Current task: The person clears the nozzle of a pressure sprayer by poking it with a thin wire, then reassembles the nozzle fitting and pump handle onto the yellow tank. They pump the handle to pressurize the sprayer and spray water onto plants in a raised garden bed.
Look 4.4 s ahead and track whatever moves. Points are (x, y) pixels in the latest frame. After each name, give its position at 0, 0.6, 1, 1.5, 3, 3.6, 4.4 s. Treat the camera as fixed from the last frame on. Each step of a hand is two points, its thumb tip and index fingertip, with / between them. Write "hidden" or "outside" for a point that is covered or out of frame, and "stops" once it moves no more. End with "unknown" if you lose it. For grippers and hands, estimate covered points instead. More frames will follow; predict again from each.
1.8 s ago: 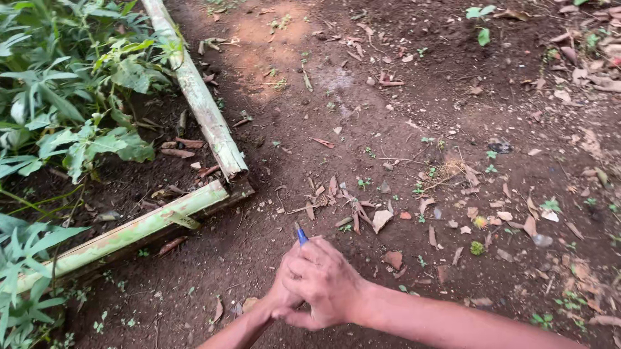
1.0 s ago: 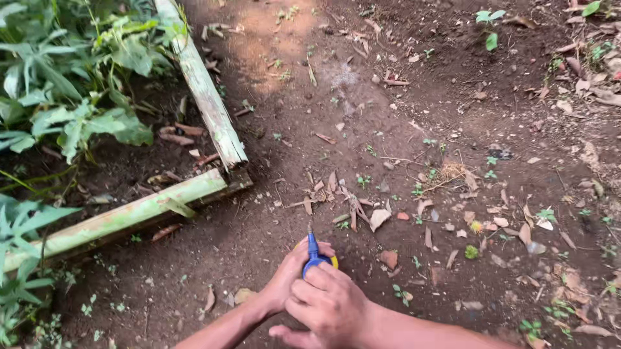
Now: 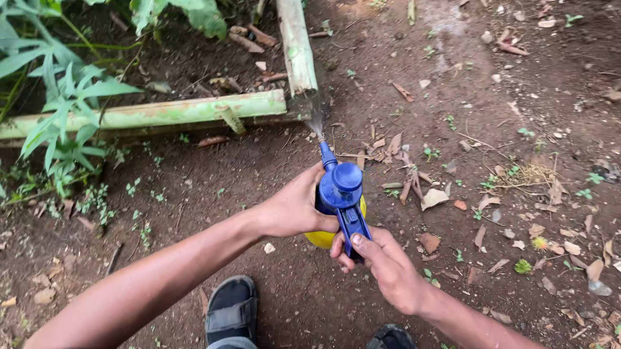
blue and yellow pressure sprayer: (340, 206) (319, 215) (310, 217) (309, 228) (314, 180) (312, 181) (311, 190)
left hand: (342, 228)/(354, 178) (290, 207)/(325, 154) (285, 150)/(318, 152) (282, 165)/(310, 167) (301, 138)/(309, 130) (301, 142)/(312, 126) (297, 151)/(306, 132)
right hand: (356, 238)/(338, 255) (331, 264)/(323, 272) (330, 270)/(322, 278) (323, 264)/(315, 279) (318, 234)/(306, 245) (317, 241)/(301, 250) (315, 252)/(300, 259)

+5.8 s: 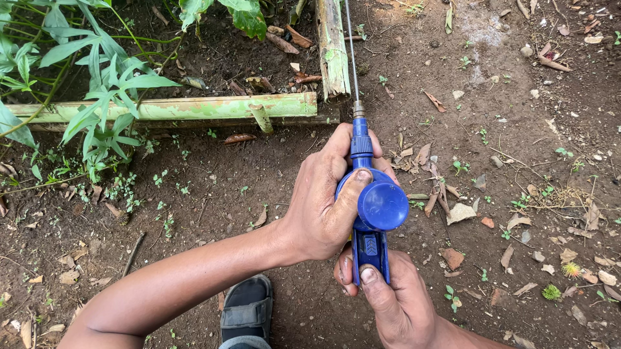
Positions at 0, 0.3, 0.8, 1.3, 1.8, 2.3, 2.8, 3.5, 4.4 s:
blue and yellow pressure sprayer: (370, 208) (367, 206) (365, 206) (365, 208) (363, 208) (360, 208) (355, 217) (348, 233) (347, 232)
left hand: (370, 171)/(373, 151) (367, 167)/(371, 150) (363, 168)/(371, 154) (364, 171)/(370, 156) (360, 170)/(366, 159) (355, 171)/(363, 164) (350, 178)/(356, 180) (342, 186)/(353, 199) (341, 184)/(352, 198)
right hand: (367, 271)/(347, 278) (366, 268)/(345, 275) (363, 268)/(345, 276) (363, 269)/(345, 277) (362, 266)/(343, 275) (360, 261)/(341, 275) (355, 262)/(341, 279) (352, 261)/(339, 278) (350, 259)/(338, 276)

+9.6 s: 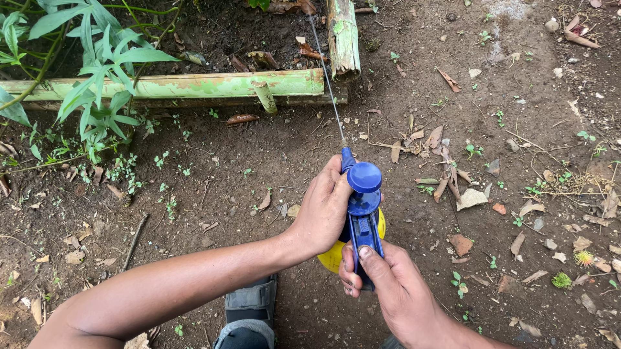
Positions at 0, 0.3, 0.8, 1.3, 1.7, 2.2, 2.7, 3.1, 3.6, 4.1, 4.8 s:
blue and yellow pressure sprayer: (359, 215) (358, 215) (353, 216) (347, 214) (343, 211) (349, 209) (370, 204) (363, 201) (332, 186) outside outside
left hand: (354, 168)/(363, 175) (352, 168)/(361, 177) (346, 168)/(355, 176) (336, 168)/(348, 174) (332, 166)/(344, 171) (339, 164)/(350, 171) (369, 158)/(374, 159) (355, 166)/(356, 157) (336, 142)/(338, 135) unknown
right hand: (362, 250)/(349, 271) (362, 251)/(348, 271) (359, 252)/(345, 272) (354, 249)/(340, 272) (351, 243)/(338, 267) (356, 243)/(344, 266) (372, 246)/(356, 265) (375, 259)/(361, 274) (336, 242)/(316, 241) outside/(531, 80) (407, 90)/(321, 134)

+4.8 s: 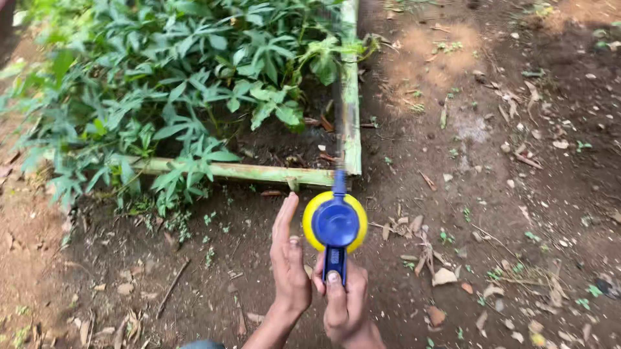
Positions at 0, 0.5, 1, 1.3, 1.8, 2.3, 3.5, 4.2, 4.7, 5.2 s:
blue and yellow pressure sprayer: (335, 224) (291, 256) (291, 260) (287, 256) (279, 259) (280, 258) (275, 256) (277, 259) (265, 260) (275, 259)
left hand: (295, 239)/(294, 199) (251, 248)/(265, 229) (253, 257)/(274, 245) (252, 255)/(273, 245) (243, 258)/(262, 248) (251, 274)/(274, 273) (242, 244)/(266, 235) (248, 254)/(265, 247) (242, 260)/(262, 267) (255, 269)/(275, 284)
right hand: (330, 268)/(317, 269) (292, 306)/(283, 306) (279, 320)/(273, 316) (274, 313)/(266, 311) (272, 305)/(261, 307) (264, 292)/(253, 301) (272, 304)/(264, 304) (264, 301)/(254, 305) (251, 296)/(241, 307) (264, 282)/(254, 293)

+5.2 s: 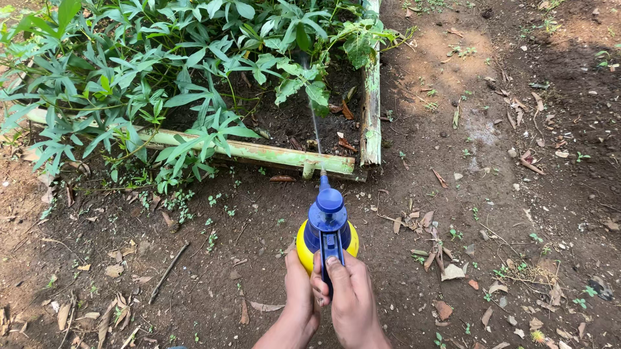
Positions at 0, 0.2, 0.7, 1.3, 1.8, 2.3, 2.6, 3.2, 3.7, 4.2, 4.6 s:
blue and yellow pressure sprayer: (327, 237) (321, 237) (325, 242) (333, 248) (333, 250) (334, 254) (340, 260) (342, 261) stops
left hand: (294, 249)/(317, 266) (292, 254)/(315, 269) (300, 264)/(320, 277) (312, 272)/(325, 280) (311, 271)/(324, 281) (301, 266)/(329, 275) (300, 262)/(317, 250) (304, 261)/(322, 252) stops
right hand: (329, 258)/(316, 270) (323, 263)/(314, 279) (323, 271)/(315, 288) (328, 273)/(321, 291) (328, 274)/(322, 291) (336, 271)/(326, 290) (356, 268)/(340, 286) (359, 266)/(341, 282) stops

